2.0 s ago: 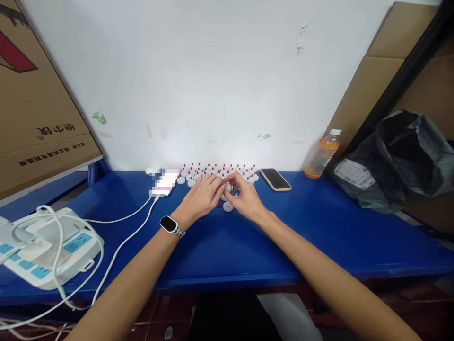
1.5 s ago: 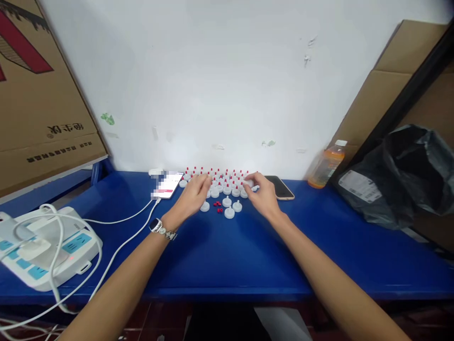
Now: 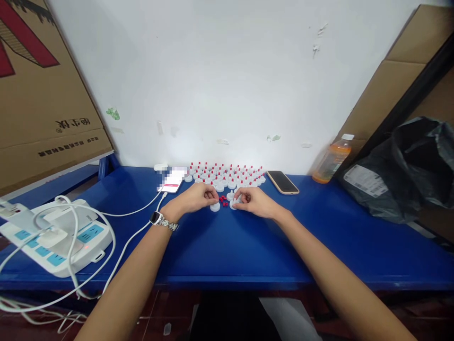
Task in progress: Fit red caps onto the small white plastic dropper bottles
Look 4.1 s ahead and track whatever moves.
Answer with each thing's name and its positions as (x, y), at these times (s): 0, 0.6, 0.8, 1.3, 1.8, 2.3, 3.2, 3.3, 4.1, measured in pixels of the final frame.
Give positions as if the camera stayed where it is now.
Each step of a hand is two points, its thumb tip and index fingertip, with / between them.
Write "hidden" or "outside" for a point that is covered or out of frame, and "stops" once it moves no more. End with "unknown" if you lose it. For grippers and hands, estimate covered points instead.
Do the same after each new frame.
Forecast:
white plastic dropper top: hidden hidden hidden hidden hidden (219, 188) (217, 176) (219, 175) (247, 177)
left hand: (219, 203)/(218, 205) (223, 193)/(217, 196) (222, 189)/(219, 195) (224, 190)/(220, 196) (219, 192)/(219, 186) (215, 198)/(213, 198) (209, 178)/(210, 179) (215, 176)/(215, 176) (219, 176)/(217, 188)
right hand: (233, 208)/(235, 204) (238, 197)/(238, 192) (235, 202)/(234, 199) (240, 194)/(238, 188) (220, 190)/(217, 191) (220, 183)/(220, 183) (215, 173)/(215, 174) (221, 172)/(219, 172) (244, 179)/(241, 177)

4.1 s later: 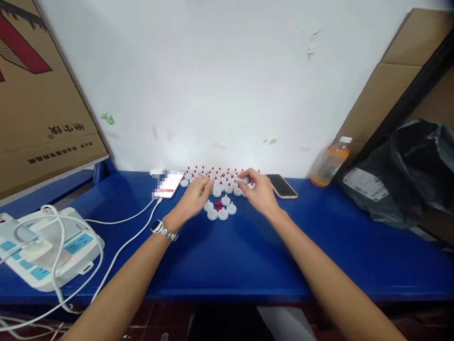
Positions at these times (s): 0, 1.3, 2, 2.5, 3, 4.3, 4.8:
white plastic dropper top: hidden hidden (213, 186) (224, 186) (227, 186) hidden hidden
left hand: (215, 180)/(213, 193) (210, 194)/(215, 195) (203, 187)/(204, 193) (219, 186)/(217, 188) (221, 182)/(220, 194) (222, 192)/(219, 198) (220, 188)/(220, 190)
right hand: (240, 182)/(238, 180) (219, 188)/(219, 191) (211, 184)/(216, 182) (223, 189)/(219, 185) (227, 190)/(221, 184) (235, 187)/(235, 185) (232, 183)/(229, 181)

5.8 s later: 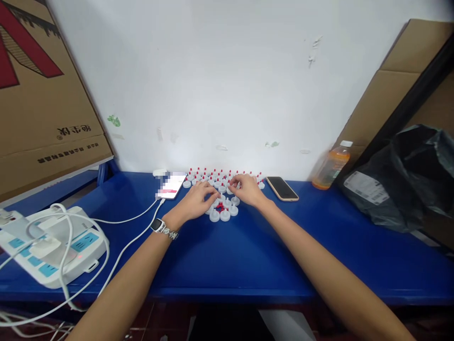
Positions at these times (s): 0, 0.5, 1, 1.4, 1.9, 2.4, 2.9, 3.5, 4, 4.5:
white plastic dropper top: hidden hidden hidden hidden hidden (219, 185) (224, 180) (244, 184) hidden hidden
left hand: (220, 195)/(220, 199) (215, 190)/(215, 198) (222, 189)/(218, 191) (220, 183)/(220, 192) (222, 198)/(223, 201) (212, 190)/(213, 197) (215, 186)/(213, 191) (215, 183)/(212, 194) (215, 190)/(216, 198) (209, 191)/(210, 198)
right hand: (230, 187)/(230, 187) (223, 187)/(226, 184) (226, 192)/(221, 189) (226, 191)/(220, 183) (232, 186)/(231, 184) (220, 183)/(223, 182) (224, 179)/(221, 177) (241, 185)/(239, 181) (227, 186)/(225, 185) (215, 186)/(216, 188)

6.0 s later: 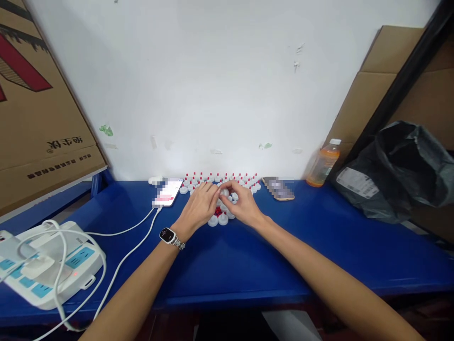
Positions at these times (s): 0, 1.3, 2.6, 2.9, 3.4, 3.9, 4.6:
white plastic dropper top: hidden (222, 186) (223, 195) (230, 192) hidden hidden hidden
white plastic dropper top: hidden hidden hidden hidden hidden (199, 197) (224, 194)
left hand: (218, 190)/(217, 198) (211, 197)/(213, 204) (212, 185)/(212, 198) (219, 201)/(215, 204) (196, 191)/(196, 196) (191, 194)/(192, 198) (219, 194)/(218, 201)
right hand: (226, 194)/(222, 190) (221, 182)/(223, 182) (229, 193)/(221, 190) (231, 190)/(229, 188) (212, 191)/(210, 192) (198, 196)/(202, 192) (221, 199)/(217, 195)

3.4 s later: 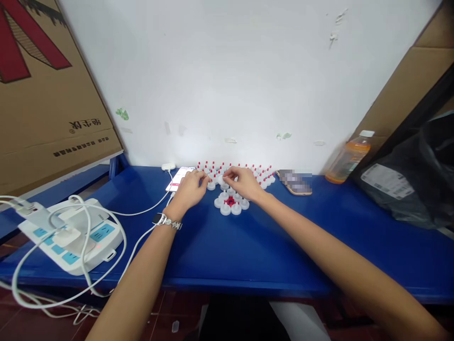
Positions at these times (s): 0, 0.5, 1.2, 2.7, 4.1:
white plastic dropper top: hidden (211, 186) (239, 183) hidden hidden
left hand: (209, 178)/(209, 183) (204, 181)/(204, 185) (234, 182)/(232, 189) (208, 187)/(210, 188) (232, 193)/(231, 193)
right hand: (226, 179)/(224, 180) (210, 184)/(214, 180) (236, 187)/(232, 183) (218, 182)/(215, 184) (236, 177)/(239, 184)

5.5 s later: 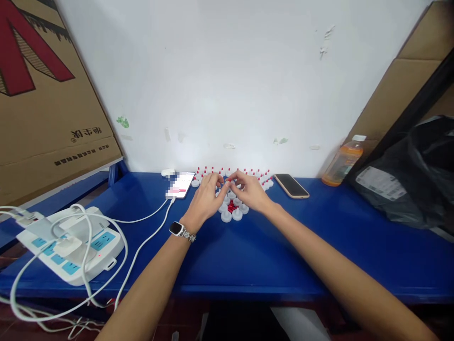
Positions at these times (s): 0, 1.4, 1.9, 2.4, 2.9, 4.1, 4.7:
white plastic dropper top: (232, 185) (253, 186) (253, 200) hidden hidden hidden hidden
left hand: (228, 185)/(225, 186) (231, 175)/(231, 189) (237, 197)/(235, 201) (239, 196)/(237, 203) (241, 188)/(237, 191) (241, 197)/(238, 202) (241, 196)/(236, 203)
right hand: (231, 184)/(228, 182) (252, 187)/(250, 183) (255, 198)/(255, 198) (252, 188)/(253, 186) (245, 187)/(240, 184) (254, 191)/(251, 191) (247, 181)/(247, 182)

